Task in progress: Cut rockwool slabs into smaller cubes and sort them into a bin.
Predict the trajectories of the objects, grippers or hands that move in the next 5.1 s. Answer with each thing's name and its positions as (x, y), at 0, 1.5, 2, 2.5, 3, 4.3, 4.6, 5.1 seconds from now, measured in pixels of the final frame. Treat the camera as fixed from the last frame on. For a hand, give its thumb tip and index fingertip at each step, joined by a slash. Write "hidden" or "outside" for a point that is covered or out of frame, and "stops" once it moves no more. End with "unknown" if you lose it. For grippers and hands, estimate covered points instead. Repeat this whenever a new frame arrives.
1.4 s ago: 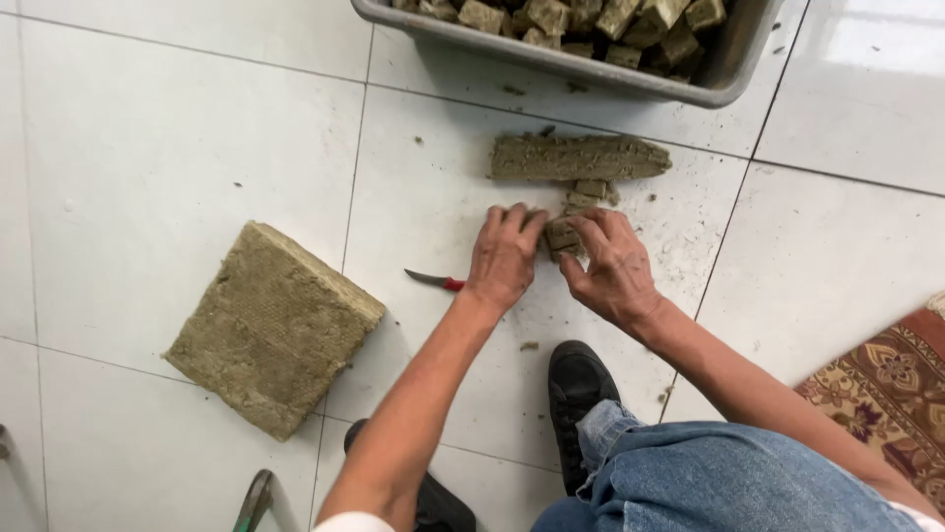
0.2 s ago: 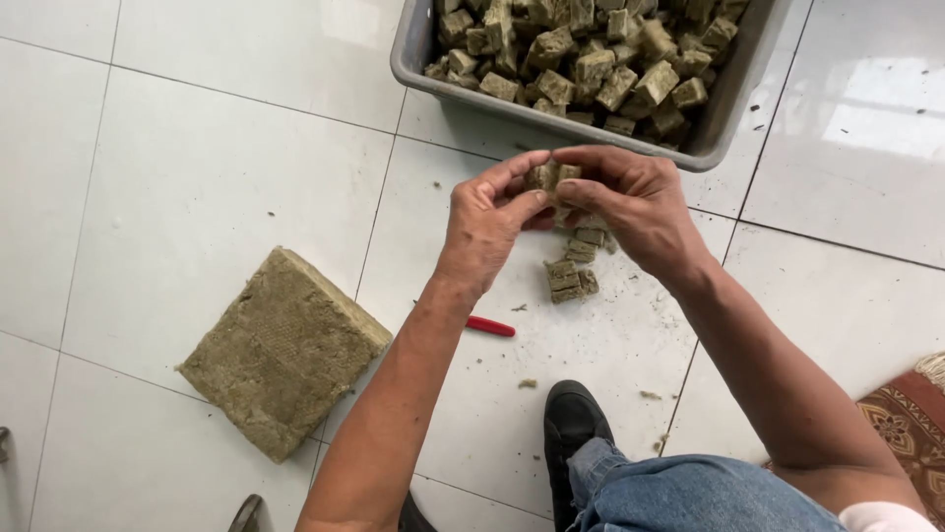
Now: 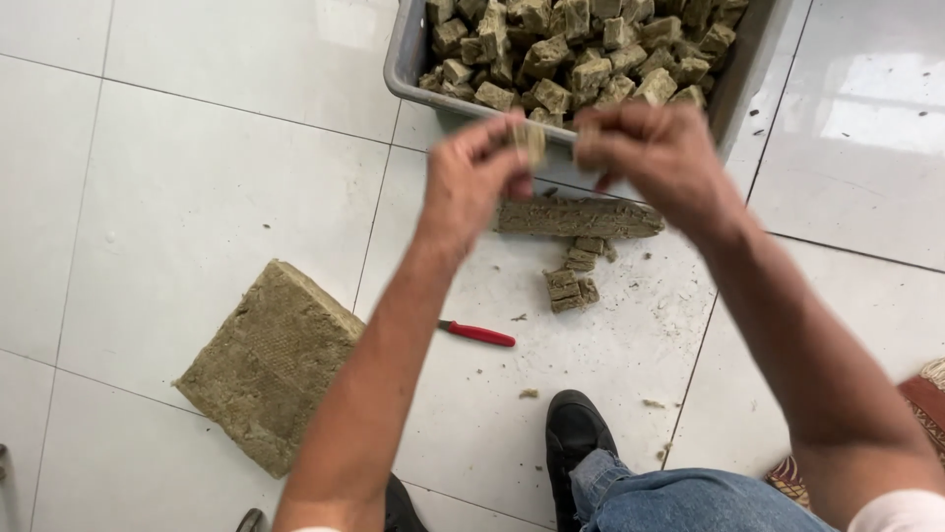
clump of rockwool cubes: (570, 290) (577, 299) (548, 283) (562, 242) (565, 239) hidden hidden hidden
small clump of rockwool cubes: (588, 253) (588, 253) (588, 253) hidden hidden (586, 273) (581, 288) (585, 269)
left hand: (525, 156)/(522, 118) (562, 326)/(555, 273) (555, 313)/(542, 264) (580, 276)/(546, 201) (567, 252)/(558, 212) (570, 302)/(561, 263) (576, 304)/(568, 288) (553, 274)/(567, 273)
right hand: (587, 143)/(581, 134) (585, 314)/(597, 285) (592, 278)/(585, 259) (592, 249)/(585, 228) (631, 230)/(575, 225) (601, 269)/(604, 249) (597, 272)/(602, 271) (579, 271)/(571, 258)

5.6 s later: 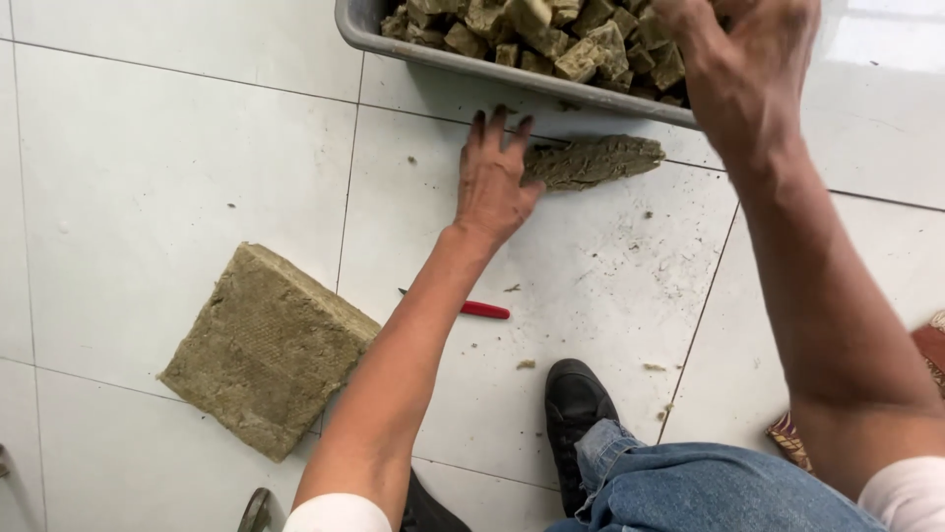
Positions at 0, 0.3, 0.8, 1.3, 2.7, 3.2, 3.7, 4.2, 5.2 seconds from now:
red-handled knife: (467, 307) (467, 307) (466, 317) (543, 272) (554, 268) (541, 275) (518, 226) (438, 208) (443, 195)
long rockwool strip: (582, 163) (546, 149) (421, 223) (441, 264) (399, 242) (397, 266) (439, 259) (416, 218) (417, 197)
left hand: (536, 182)/(526, 124) (516, 200)/(498, 159) (444, 239)/(439, 226) (471, 285)/(469, 269) (472, 264)/(422, 251) (432, 240)/(452, 192) (516, 249)/(436, 227) (461, 215)/(447, 188) (467, 211)/(450, 188)
right hand: (695, 4)/outside (554, 245)/(553, 225) (510, 323)/(500, 301) (585, 262)/(568, 263) (588, 234)/(580, 237) (570, 252)/(562, 253) (560, 227)/(553, 206) (501, 220)/(490, 194) (494, 230)/(486, 195)

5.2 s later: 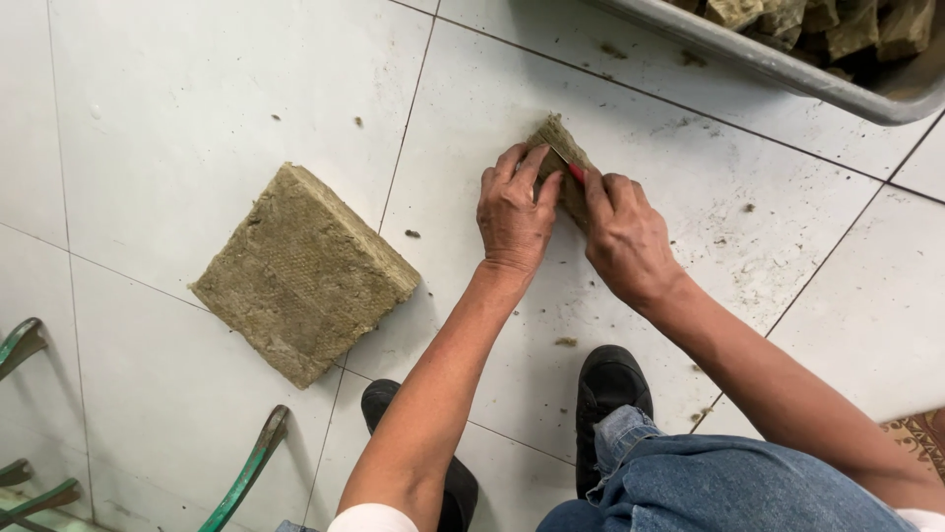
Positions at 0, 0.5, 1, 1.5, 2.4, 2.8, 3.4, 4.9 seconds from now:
red-handled knife: (574, 170) (588, 181) (605, 203) (632, 244) (654, 253) (661, 257) (708, 291) (584, 206)
long rockwool strip: (565, 177) (579, 185) (594, 196) (598, 206) (604, 200) (606, 196) (615, 194) (608, 202)
left hand: (556, 177)/(542, 146) (564, 186)/(556, 150) (586, 202)/(580, 165) (586, 200)/(579, 165) (626, 240)/(639, 212) (633, 242)/(643, 210) (633, 233)/(644, 206) (555, 183)/(536, 158)
right hand: (585, 205)/(587, 162) (607, 227)/(607, 181) (632, 254)/(628, 211) (660, 276)/(655, 238) (672, 284)/(674, 251) (679, 297)/(682, 264) (713, 312)/(714, 300) (610, 247)/(603, 199)

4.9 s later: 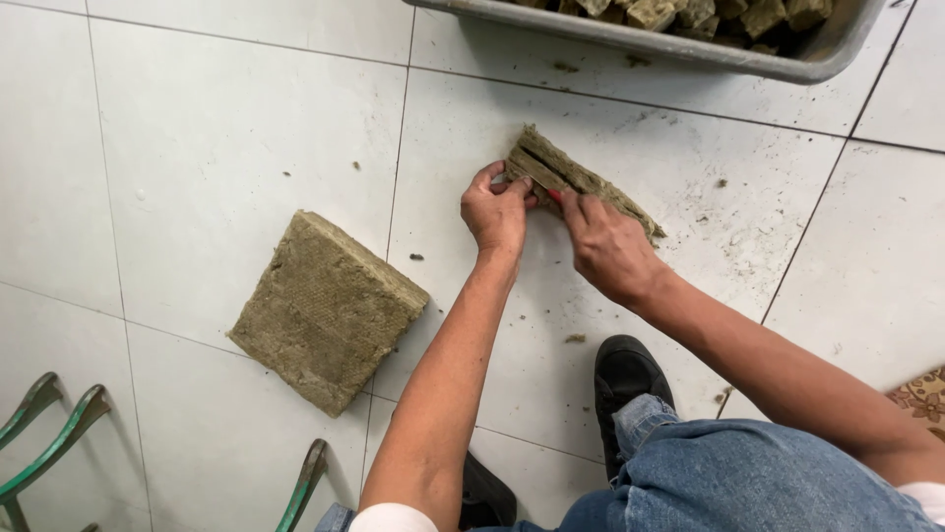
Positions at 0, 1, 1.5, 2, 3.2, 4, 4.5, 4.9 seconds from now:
red-handled knife: (554, 194) (586, 224) (598, 223) (606, 233) (636, 238) (665, 262) (717, 220) (642, 205)
long rockwool strip: (579, 188) (574, 189) (574, 179) (576, 183) (576, 169) (579, 171) (575, 155) (562, 232)
left hand: (526, 178)/(509, 161) (561, 201)/(553, 206) (568, 204)/(564, 210) (581, 216)/(574, 220) (603, 217)/(583, 217) (605, 215)/(584, 217) (630, 204)/(552, 158) (514, 259)/(555, 231)
right hand: (585, 227)/(569, 184) (617, 251)/(607, 212) (625, 256)/(615, 220) (634, 260)/(623, 224) (656, 259)/(654, 245) (683, 285)/(686, 276) (722, 244)/(723, 236) (673, 216)/(665, 200)

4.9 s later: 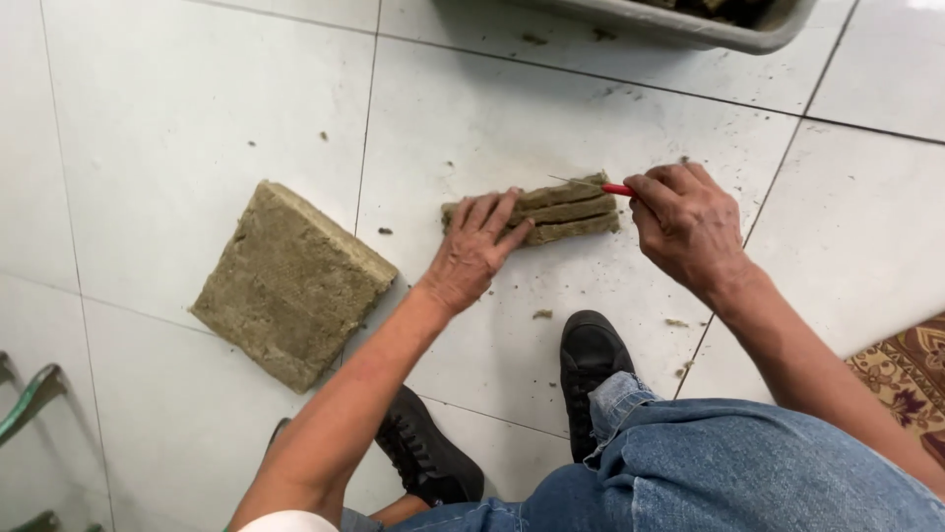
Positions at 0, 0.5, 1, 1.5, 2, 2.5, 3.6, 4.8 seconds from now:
red-handled knife: (610, 188) (521, 216) (490, 223) (490, 217) (540, 206) (575, 200) (597, 186) (599, 208)
long rockwool strip: (532, 216) (508, 227) (513, 224) (517, 218) (511, 221) (517, 218) (529, 188) (524, 193)
left hand: (484, 243)/(525, 214) (450, 215)/(474, 211) (455, 210)/(475, 205) (482, 239)/(479, 199) (492, 240)/(486, 200) (509, 235)/(501, 200) (576, 194)/(542, 143) (560, 188)/(546, 166)
right hand: (640, 199)/(632, 183) (554, 220)/(537, 204) (518, 223)/(508, 207) (522, 227)/(509, 202) (564, 213)/(547, 197) (616, 195)/(597, 186) (613, 210)/(616, 180) (623, 239)/(621, 208)

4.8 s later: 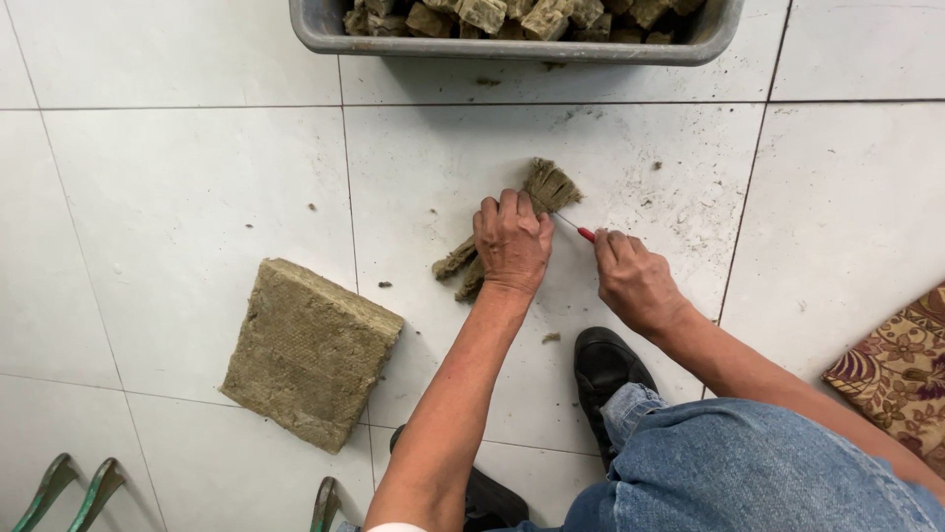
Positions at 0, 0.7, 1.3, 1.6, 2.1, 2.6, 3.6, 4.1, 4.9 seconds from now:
red-handled knife: (583, 232) (573, 230) (546, 240) (557, 242) (562, 242) (541, 243) (543, 249) (568, 272) (524, 260)
long rockwool strip: (509, 229) (506, 227) (505, 229) (506, 230) (510, 232) (503, 243) (508, 244) (494, 251) (500, 245)
left hand: (543, 218)/(525, 200) (542, 225)/(504, 187) (532, 243)/(506, 217) (528, 237)/(510, 225) (525, 243)/(506, 221) (525, 268)/(470, 221) (524, 250)/(503, 234) (512, 250)/(488, 231) (524, 275)/(468, 238)
right hand: (613, 258)/(605, 229) (593, 253)/(592, 231) (575, 263)/(565, 234) (583, 262)/(571, 235) (589, 265)/(582, 246) (560, 266)/(556, 240) (567, 270)/(556, 248) (595, 289)/(588, 274) (543, 279)/(540, 254)

